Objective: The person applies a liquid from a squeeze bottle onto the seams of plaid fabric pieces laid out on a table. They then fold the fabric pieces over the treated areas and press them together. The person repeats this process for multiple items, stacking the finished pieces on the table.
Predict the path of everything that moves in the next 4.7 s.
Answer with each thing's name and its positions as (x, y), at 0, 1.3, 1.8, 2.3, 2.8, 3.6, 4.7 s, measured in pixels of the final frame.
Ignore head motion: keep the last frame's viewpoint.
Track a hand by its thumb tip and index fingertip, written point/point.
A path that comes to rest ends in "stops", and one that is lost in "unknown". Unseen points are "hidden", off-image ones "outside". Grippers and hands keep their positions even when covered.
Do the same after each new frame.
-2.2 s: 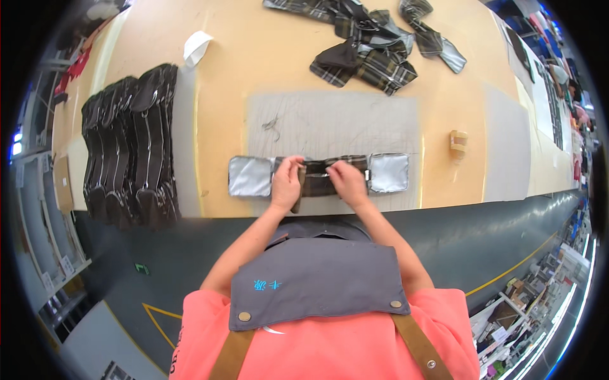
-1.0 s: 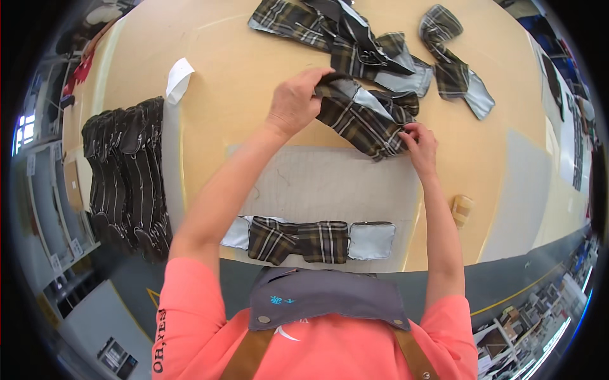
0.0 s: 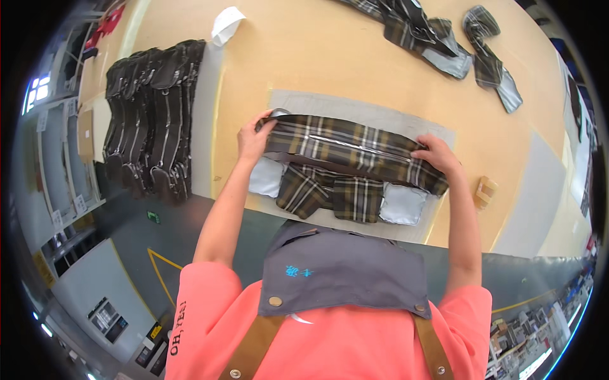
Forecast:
plaid fabric piece with grey ends: (347, 150) (371, 138) stops
plaid fabric piece with grey ends: (414, 19) (414, 19) outside outside (499, 103) (346, 109) (354, 107)
left hand: (269, 121)/(268, 110) (353, 153)/(348, 136) (363, 143)/(376, 137) (362, 125)/(368, 98) (385, 106)/(387, 105) (263, 103)/(254, 91) (339, 100)/(336, 101)
right hand: (417, 152)/(418, 143) (435, 63)/(442, 54) outside unknown

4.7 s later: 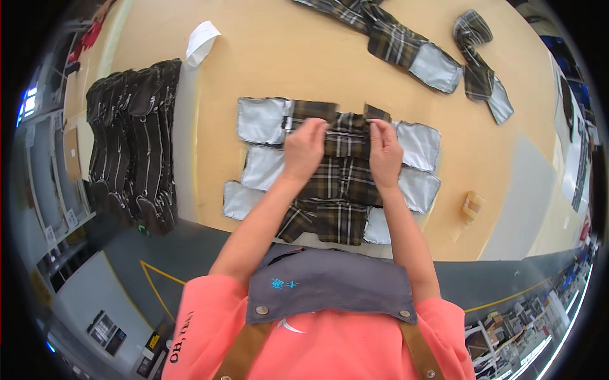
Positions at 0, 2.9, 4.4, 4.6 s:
plaid fabric piece with grey ends: (376, 27) (441, 55) (353, 80) (344, 82)
left hand: (325, 125)/(322, 125) (302, 42)/(305, 42) (350, 90)/(353, 86) (359, 105)/(359, 96)

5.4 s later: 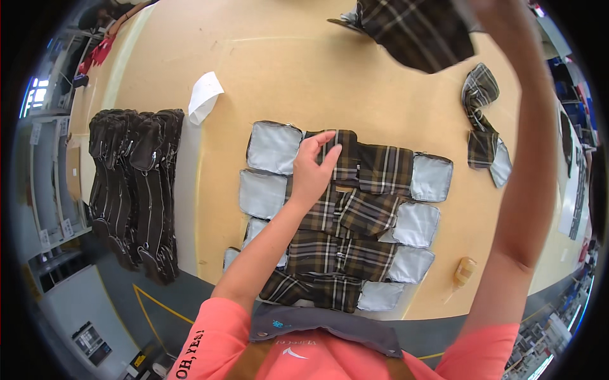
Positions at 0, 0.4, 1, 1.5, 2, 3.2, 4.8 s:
plaid fabric piece with grey ends: (414, 28) (437, 84) (362, 112) (364, 112) (359, 106) (366, 108) (368, 115)
plaid fabric piece with grey ends: (481, 125) (481, 125) (481, 125) (481, 125) (481, 125) (481, 125) (480, 98)
left hand: (338, 149)/(330, 132) (306, 100)/(317, 95) (274, 108)/(263, 92) (289, 104)/(273, 87) (274, 75)/(264, 79) (363, 123)/(359, 109) (382, 74)/(383, 76)

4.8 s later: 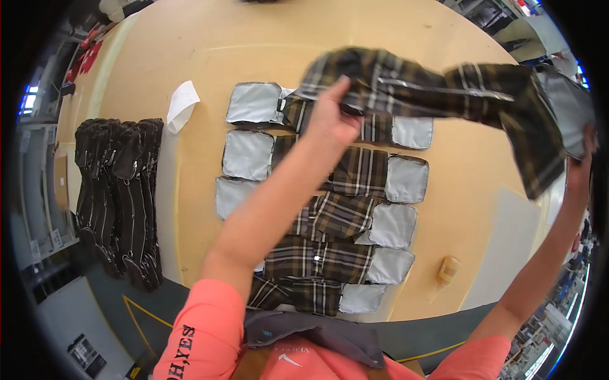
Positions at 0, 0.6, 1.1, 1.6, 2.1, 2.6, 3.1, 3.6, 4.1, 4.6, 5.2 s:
plaid fabric piece with grey ends: (447, 93) (325, 72) (325, 71) (330, 74) (333, 74) (336, 73) (338, 68) (335, 70) (333, 69) stops
squeeze bottle of amber glue: (448, 270) (448, 270) (448, 270) (448, 270) (448, 270) (448, 270) (448, 270) (448, 269) (486, 135) (431, 83) (424, 80)
left hand: (346, 77)/(348, 79) (248, 73)/(230, 66) (253, 72)/(235, 57) (254, 74)/(233, 62) (249, 70)/(242, 70) (297, 55)/(292, 48) (353, 96)/(358, 87) (389, 105)/(391, 85) (377, 110)/(378, 83) (377, 106)/(373, 84) unknown

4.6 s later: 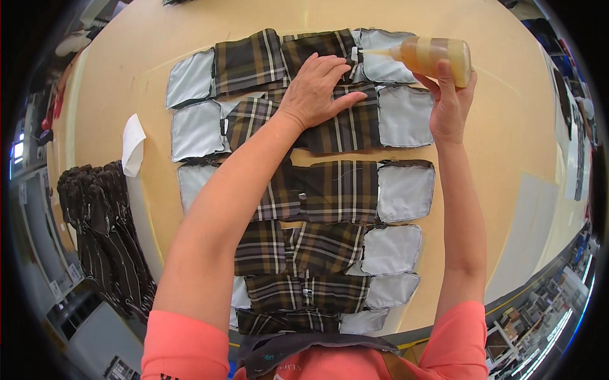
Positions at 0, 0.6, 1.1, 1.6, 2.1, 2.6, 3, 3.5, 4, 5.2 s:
plaid fabric piece with grey ends: (309, 131) (309, 131) (309, 131) (309, 131) (299, 124) (298, 123) (298, 123) (298, 124) (294, 128) (294, 128)
squeeze bottle of amber glue: (433, 59) (417, 54) (413, 63) (423, 70) (510, 159) (451, 144) (446, 151) (449, 158) (492, 242) (443, 244)
right hand: (446, 59)/(448, 56) (434, 53)/(439, 50) (425, 67)/(439, 57) (443, 71)/(441, 61) (520, 154)/(502, 127) (449, 136)/(459, 120) (448, 147)/(460, 127) (459, 147)/(457, 128) (507, 224)/(494, 194) (443, 231)/(456, 199)

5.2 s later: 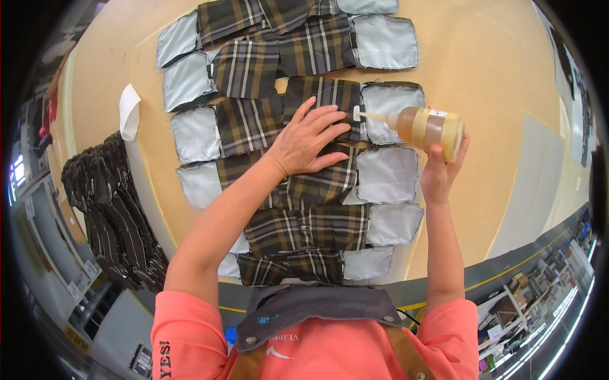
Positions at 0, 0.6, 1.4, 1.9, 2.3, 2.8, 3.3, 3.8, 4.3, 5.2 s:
plaid fabric piece with grey ends: (304, 228) (304, 228) (304, 228) (304, 228) (298, 218) (297, 218) (296, 218) (298, 217) (298, 217) (303, 214)
plaid fabric piece with grey ends: (297, 187) (278, 175) stops
squeeze bottle of amber glue: (428, 130) (465, 186) (412, 192) (428, 186) (464, 231) (419, 238) (412, 245) (414, 242) (444, 228) (383, 272)
left hand: (343, 156)/(347, 127) (343, 200)/(350, 177) unknown
right hand: (438, 145)/(450, 120) (488, 203)/(471, 172) (415, 207)/(434, 174) (452, 199)/(437, 173) (483, 247)/(471, 219) (426, 254)/(439, 228) (410, 261)/(433, 231) (411, 257)/(434, 224) (462, 244)/(449, 216) (383, 285)/(402, 262)

